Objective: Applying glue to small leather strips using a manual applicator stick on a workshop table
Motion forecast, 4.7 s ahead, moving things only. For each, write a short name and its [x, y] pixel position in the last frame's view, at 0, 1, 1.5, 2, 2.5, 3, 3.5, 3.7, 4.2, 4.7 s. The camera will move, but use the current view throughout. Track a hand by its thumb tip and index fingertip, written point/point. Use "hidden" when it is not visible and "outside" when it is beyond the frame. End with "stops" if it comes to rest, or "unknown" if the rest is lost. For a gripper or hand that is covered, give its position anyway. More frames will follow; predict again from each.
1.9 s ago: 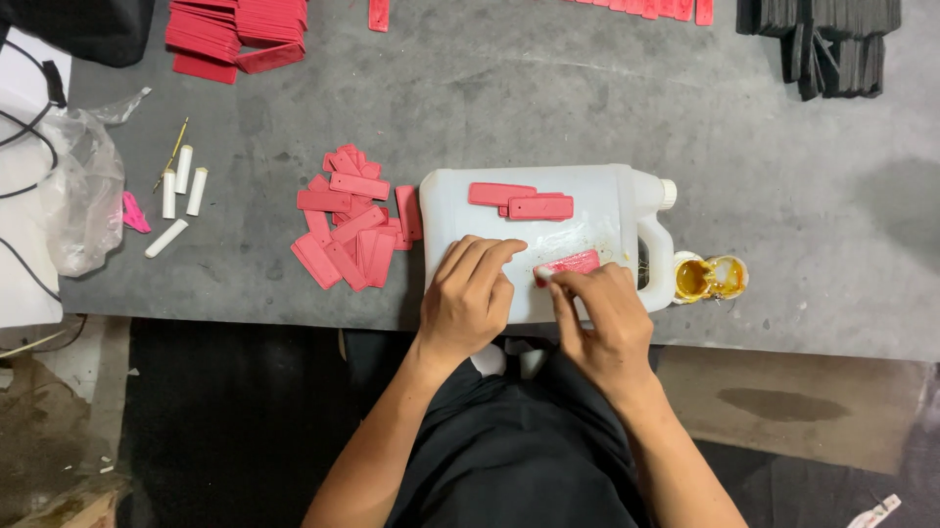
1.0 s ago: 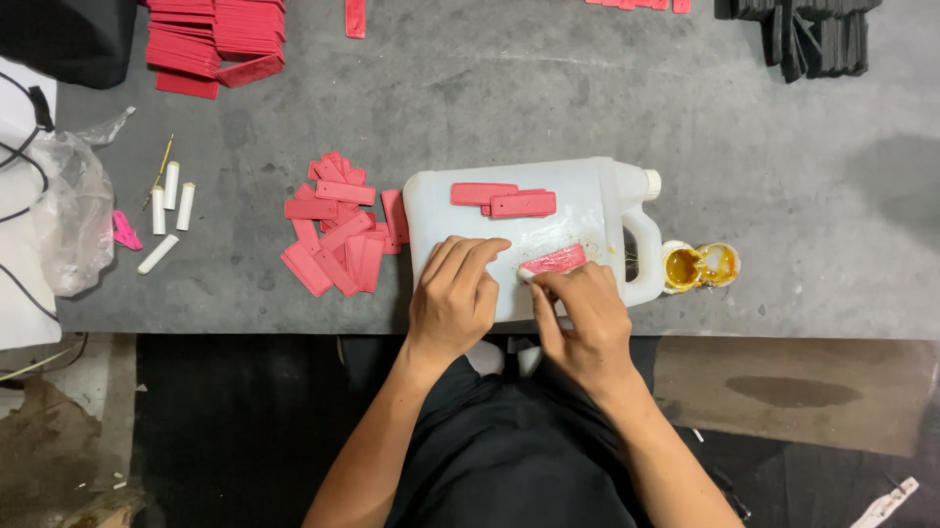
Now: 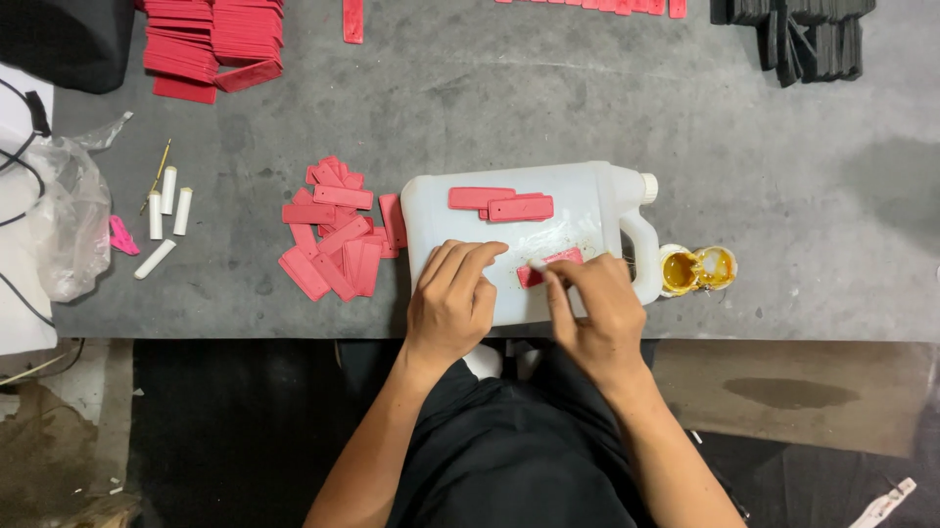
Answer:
white glue applicator stick: [543, 268] [582, 269] [573, 274] [568, 276] [567, 302] [644, 300] [644, 288] [643, 281] [634, 256] [614, 159]
red leather strip: [551, 265] [551, 265] [551, 265] [551, 265] [551, 265] [549, 271] [554, 272] [529, 266] [435, 212] [381, 23]
left hand: [468, 270]/[504, 246] [468, 269]/[505, 245] [468, 271]/[505, 246] [470, 269]/[505, 246] [526, 282]/[523, 259] [526, 288]/[522, 275] [519, 284]/[529, 277] [496, 273]/[501, 262] [396, 202]/[403, 196] outside
right hand: [550, 267]/[546, 268] [591, 272]/[584, 271] [579, 273]/[575, 273] [574, 281]/[568, 282] [575, 303]/[573, 305] [658, 300]/[657, 300] [657, 287]/[658, 283] [655, 283]/[656, 279] [653, 259]/[652, 257] [638, 160]/[637, 158]

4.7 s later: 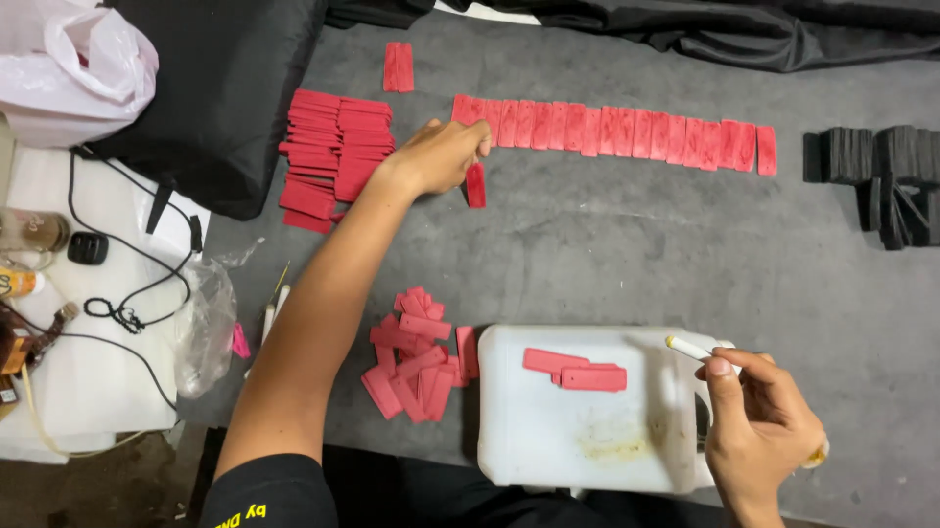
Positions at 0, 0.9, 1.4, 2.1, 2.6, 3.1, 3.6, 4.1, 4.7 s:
white glue applicator stick: [696, 352] [547, 233] [621, 262] [714, 327] [739, 446] [767, 500] [760, 508] [761, 501] [795, 483]
red leather strip: [554, 361] [554, 361] [554, 361] [554, 361] [548, 354] [618, 448] [627, 446] stops
red leather strip: [593, 380] [593, 380] [593, 380] [593, 380] [580, 391] [590, 417] [588, 407] [586, 390] [583, 376]
left hand: [453, 154]/[480, 155] [473, 230]/[483, 216] [468, 221]/[470, 190] [470, 263]/[470, 268] [541, 379]/[543, 350] [610, 465]/[605, 448] [578, 415]/[584, 407] [572, 394]/[572, 404] [610, 451]/[608, 435]
right hand: [722, 361]/[721, 357] [558, 226]/[554, 221] [641, 256]/[636, 256] [740, 330]/[736, 320] [766, 454]/[764, 444] [790, 511]/[791, 501] [783, 520]/[782, 506] [784, 512]/[784, 498] [812, 492]/[823, 484]

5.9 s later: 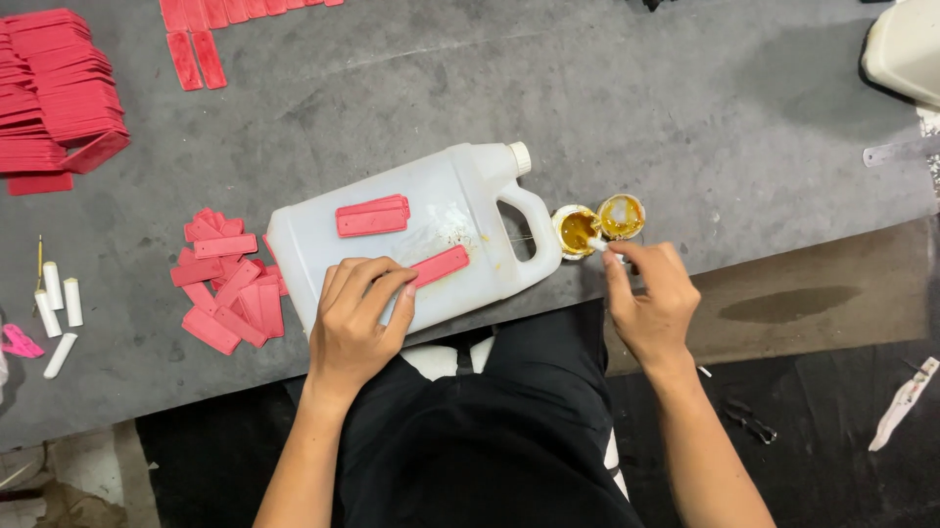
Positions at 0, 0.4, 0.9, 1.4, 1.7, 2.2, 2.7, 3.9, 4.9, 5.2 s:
white glue applicator stick: [604, 248] [650, 259] [628, 263] [442, 269] [445, 266] [407, 290] [400, 280] [427, 284] [451, 253] [454, 253]
left hand: [410, 281]/[414, 277] [409, 282]/[406, 270] [409, 287]/[400, 272] [410, 286]/[397, 278] [386, 288]/[387, 272] [359, 281]/[374, 266] [354, 278]/[370, 265] stops
right hand: [607, 251]/[609, 246] [663, 257]/[666, 259] [641, 258]/[638, 261] [446, 272]/[447, 265] [450, 269]/[447, 268] [411, 292]/[409, 294] [405, 282]/[402, 282] [432, 287]/[428, 288] [460, 252]/[457, 252] [463, 253]/[459, 255]

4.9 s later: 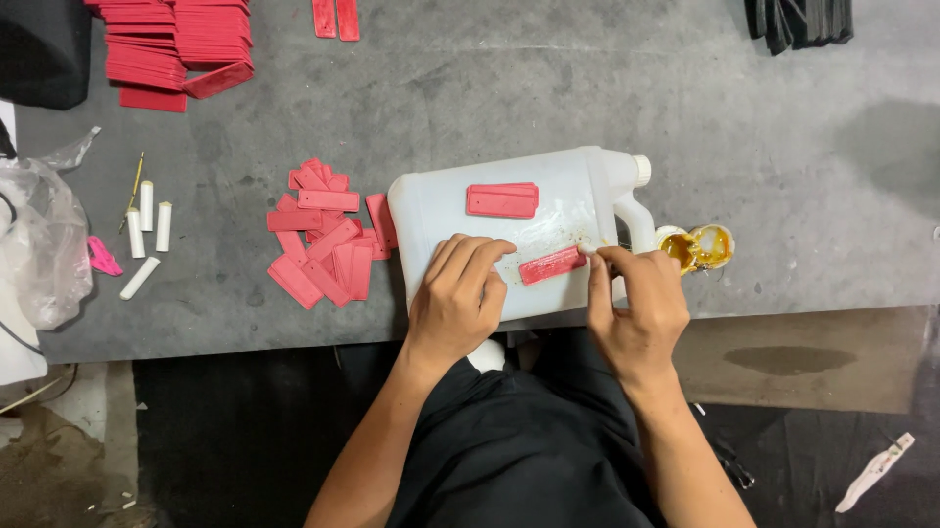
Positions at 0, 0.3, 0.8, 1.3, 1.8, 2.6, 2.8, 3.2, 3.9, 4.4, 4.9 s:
white glue applicator stick: [590, 252] [592, 253] [590, 252] [595, 263] [591, 269] [572, 279] [584, 270] [533, 280] [535, 265] [557, 279] [538, 282]
right hand: [601, 253]/[598, 252] [601, 255]/[597, 255] [598, 248]/[594, 251] [607, 263]/[601, 267] [603, 269]/[596, 274] [577, 284]/[573, 286] [593, 275]/[590, 274] [540, 285]/[538, 285] [545, 267]/[538, 265] [565, 284]/[560, 283] [544, 284]/[541, 285]

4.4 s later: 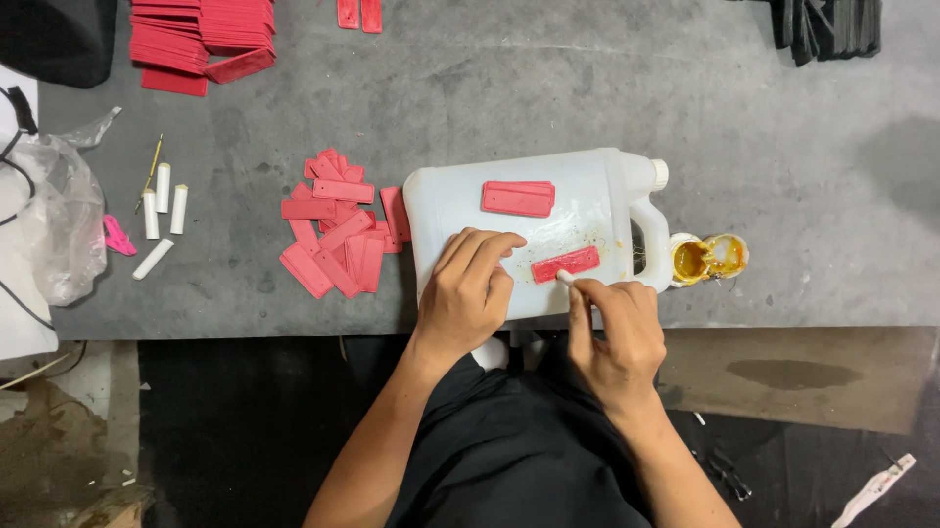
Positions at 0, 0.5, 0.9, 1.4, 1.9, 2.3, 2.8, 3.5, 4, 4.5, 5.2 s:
white glue applicator stick: [570, 280] [550, 282] [572, 263] [595, 254] [602, 257] [556, 308] [666, 305] [665, 286] [670, 260] [597, 74] [549, 5]
red leather strip: [566, 264] [566, 264] [566, 264] [566, 264] [566, 264] [566, 264] [569, 267] [563, 270] [491, 169] [408, 35] [401, 39]
left hand: [487, 259]/[524, 242] [492, 259]/[527, 245] [493, 259]/[526, 243] [492, 260]/[527, 244] [492, 260]/[525, 245] [505, 263]/[531, 246] [544, 288]/[554, 267] [527, 282]/[552, 258] [459, 188]/[463, 146] [405, 65]/[398, 34] [409, 66]/[403, 69]
right hand: [578, 286]/[573, 284] [556, 285]/[553, 286] [582, 262]/[577, 264] [601, 255]/[596, 255] [611, 256]/[609, 255] [566, 312]/[562, 313] [679, 307]/[678, 306] [685, 290]/[684, 289] [694, 265]/[692, 260] [621, 67]/[617, 75] outside/[569, 0]

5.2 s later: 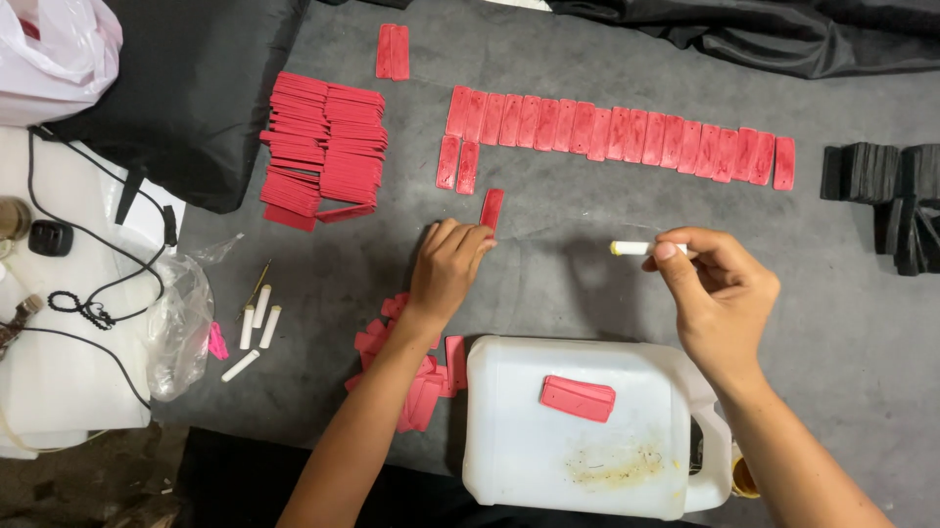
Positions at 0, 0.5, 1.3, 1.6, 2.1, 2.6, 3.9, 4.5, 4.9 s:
white glue applicator stick: [640, 248] [686, 295] [700, 329] [702, 331] [719, 349] [733, 451] [785, 495] outside outside
red leather strip: [491, 213] [488, 217] [484, 184] [483, 171] stops
red leather strip: [576, 402] [576, 402] [576, 402] [576, 402] [576, 402] [569, 405] [642, 490] [649, 499] [649, 499]
left hand: [494, 238]/[488, 240] [481, 244]/[484, 252] [494, 223]/[489, 221] [492, 210]/[486, 208] [487, 217]/[484, 223] [560, 421]/[564, 399] [599, 493]/[602, 491] [595, 496]/[606, 485] [590, 500]/[606, 486]
right hand: [664, 244]/[661, 247] [711, 294]/[708, 296] [727, 329]/[723, 329] [730, 331]/[728, 332] [748, 351]/[746, 352] [760, 462]/[757, 458] [785, 491]/[798, 493] outside outside

